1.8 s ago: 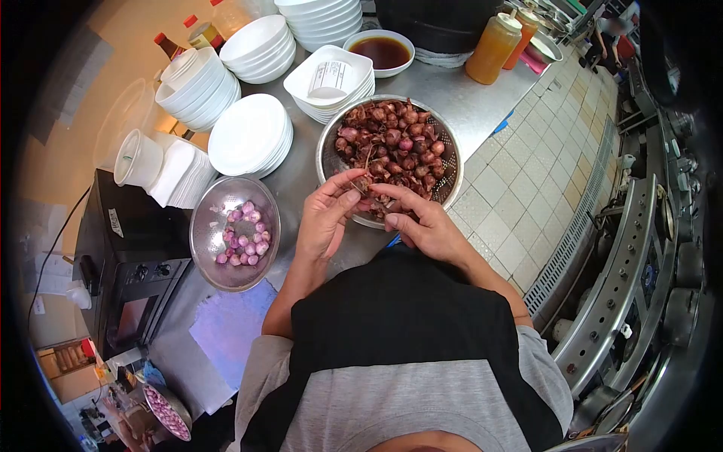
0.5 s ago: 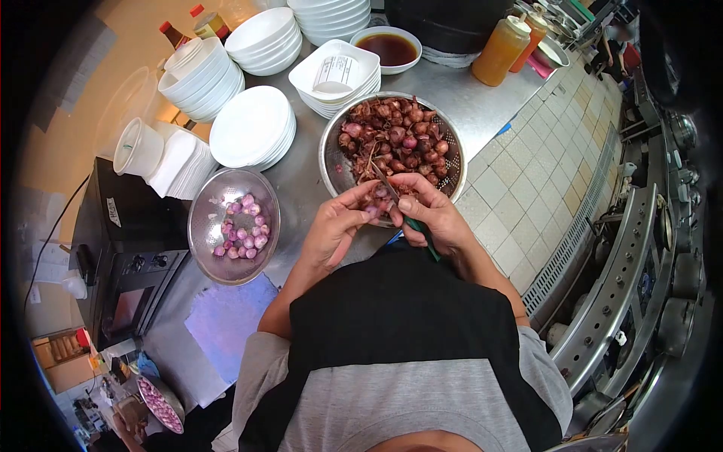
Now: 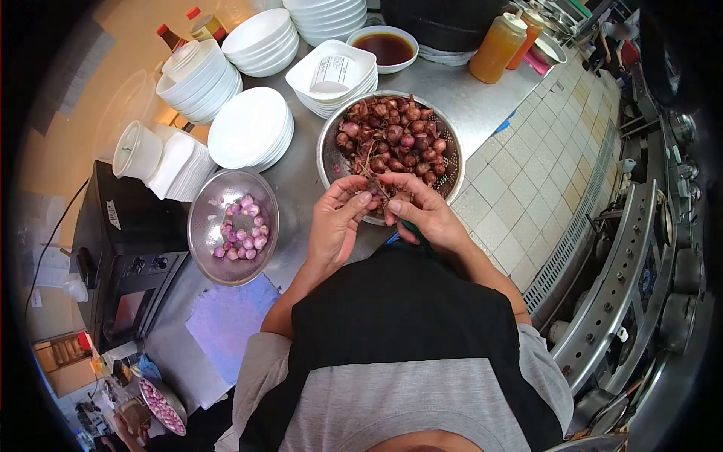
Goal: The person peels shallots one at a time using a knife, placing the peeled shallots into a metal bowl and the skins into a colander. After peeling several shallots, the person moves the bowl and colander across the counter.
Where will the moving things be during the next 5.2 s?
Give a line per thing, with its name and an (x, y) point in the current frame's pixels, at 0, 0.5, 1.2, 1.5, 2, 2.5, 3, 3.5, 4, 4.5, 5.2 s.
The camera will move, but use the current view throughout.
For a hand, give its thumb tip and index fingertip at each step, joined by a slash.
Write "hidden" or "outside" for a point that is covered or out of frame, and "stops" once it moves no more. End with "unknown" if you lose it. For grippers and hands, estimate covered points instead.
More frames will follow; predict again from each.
left hand: (364, 197)/(363, 180) (362, 198)/(361, 182) (362, 195)/(361, 183) (364, 195)/(369, 182) (365, 194)/(367, 178) (367, 202)/(368, 177) (370, 198)/(372, 175) (365, 196)/(369, 173) (360, 194)/(367, 179) (372, 201)/(367, 181) (219, 219)/(203, 204)
right hand: (392, 203)/(382, 180) (388, 208)/(376, 188) (388, 202)/(381, 185) (395, 196)/(387, 187) (390, 206)/(384, 186) (396, 201)/(381, 184) (395, 203)/(382, 184) (405, 197)/(397, 171) (393, 213)/(384, 182) (389, 208)/(382, 188) (395, 205)/(381, 182)

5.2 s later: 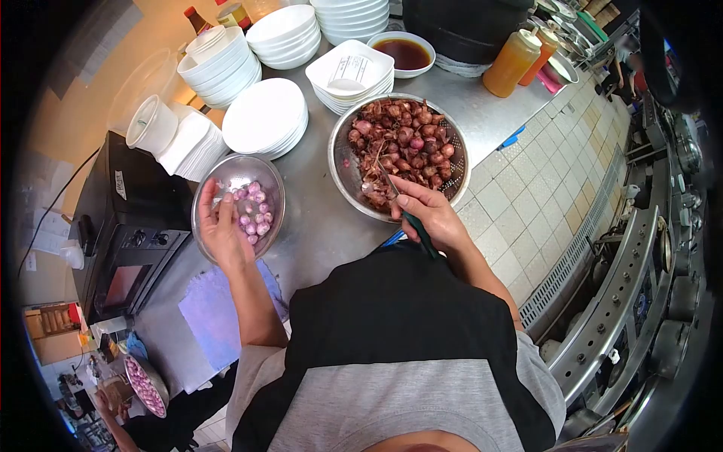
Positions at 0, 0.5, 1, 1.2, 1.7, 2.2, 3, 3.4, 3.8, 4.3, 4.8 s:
green-handled paring knife: (408, 214) (413, 223) (408, 223) (403, 223) (403, 216) (409, 215) (421, 207) (408, 221) (398, 219) (414, 201) (418, 209)
small reddish-purple shallot: hidden (365, 182) (378, 189) (385, 200) (378, 196) (387, 195) (374, 189) (371, 186) (371, 190) hidden hidden
left hand: (227, 197)/(212, 182) (368, 198)/(370, 157) (365, 194)/(366, 162) (370, 197)/(375, 182) (375, 199)/(375, 187) (377, 196)/(384, 184) (363, 193)/(373, 177) (361, 189)/(366, 178) (363, 192)/(367, 180) (220, 228)/(214, 218) (201, 270)/(195, 266)
right hand: (400, 200)/(389, 178) (405, 209)/(396, 181) (401, 211)/(392, 186) (397, 211)/(388, 184) (402, 210)/(391, 189) (409, 202)/(397, 190) (419, 193)/(413, 172) (400, 208)/(392, 180) (396, 210)/(385, 183) (410, 192)/(402, 167) (405, 187)/(395, 161)

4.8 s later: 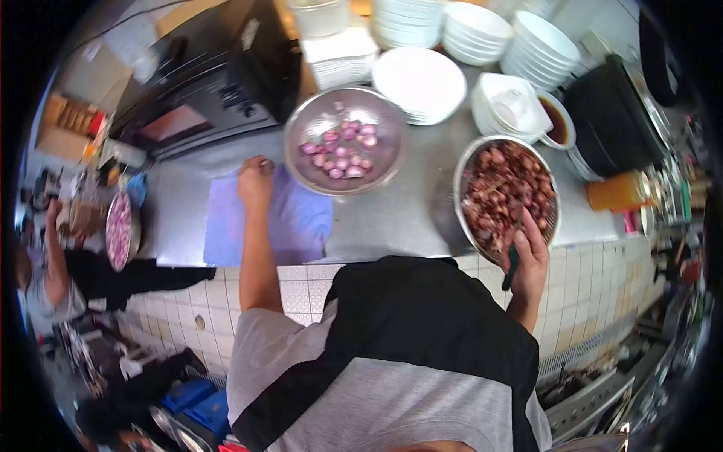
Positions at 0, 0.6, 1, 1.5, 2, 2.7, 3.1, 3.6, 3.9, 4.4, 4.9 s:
green-handled paring knife: (514, 255) (517, 264) (520, 273) (520, 264) (510, 250) (503, 248) (504, 242) (499, 255) (502, 238) (507, 251) (500, 245)
shallot with papery brown skin: hidden hidden hidden (512, 196) (504, 213) (499, 222) (499, 215) (493, 218) (497, 214) (499, 212) (494, 216)
left hand: (265, 165)/(261, 158) (488, 193)/(496, 187) (494, 202)/(505, 201) (508, 198)/(517, 186) (497, 209)/(506, 202) (495, 228)/(503, 210) (494, 209)/(504, 203) (486, 212)/(497, 207) (488, 210)/(496, 200) (493, 207)/(504, 195) (493, 219)/(501, 200)
right hand: (519, 233)/(521, 207) (521, 249)/(523, 227) (527, 257)/(528, 238) (527, 255)/(532, 230) (503, 249)/(517, 218) (503, 239)/(509, 221) (504, 241)/(508, 223) (510, 239)/(516, 218) (498, 244)/(507, 219) (517, 243)/(511, 218) (496, 245)/(501, 219)

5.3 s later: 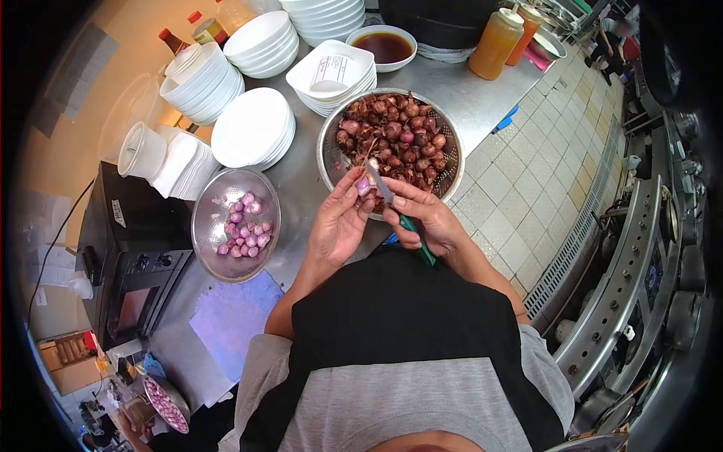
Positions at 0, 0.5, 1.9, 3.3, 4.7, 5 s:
green-handled paring knife: (400, 215) (386, 204) (394, 212) (302, 357) (247, 370) (242, 372)
shallot with papery brown skin: (364, 186) (365, 187) (361, 188) (267, 368) (226, 385) (228, 381)
left hand: (351, 190)/(358, 170) (354, 189)/(357, 176) (345, 190)/(354, 180) (268, 374)/(258, 363) (230, 391)/(218, 379) (228, 391)/(219, 377)
right hand: (399, 200)/(376, 183) (386, 211)/(377, 177) (391, 198)/(372, 184) (284, 364)/(267, 353) (233, 376)/(227, 369) (230, 374)/(224, 370)

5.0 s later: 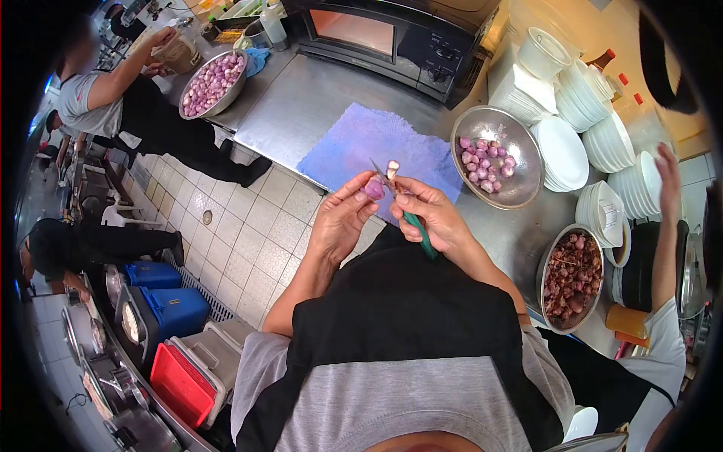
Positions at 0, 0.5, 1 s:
green-handled paring knife: (406, 210) (421, 221) (426, 241)
shallot with papery brown skin: (374, 189) (382, 199) (396, 196)
left hand: (363, 191)/(369, 173) (375, 199)/(377, 187) (394, 202)/(390, 188)
right hand: (403, 196)/(388, 181) (411, 199)/(399, 185) (412, 223)/(405, 196)

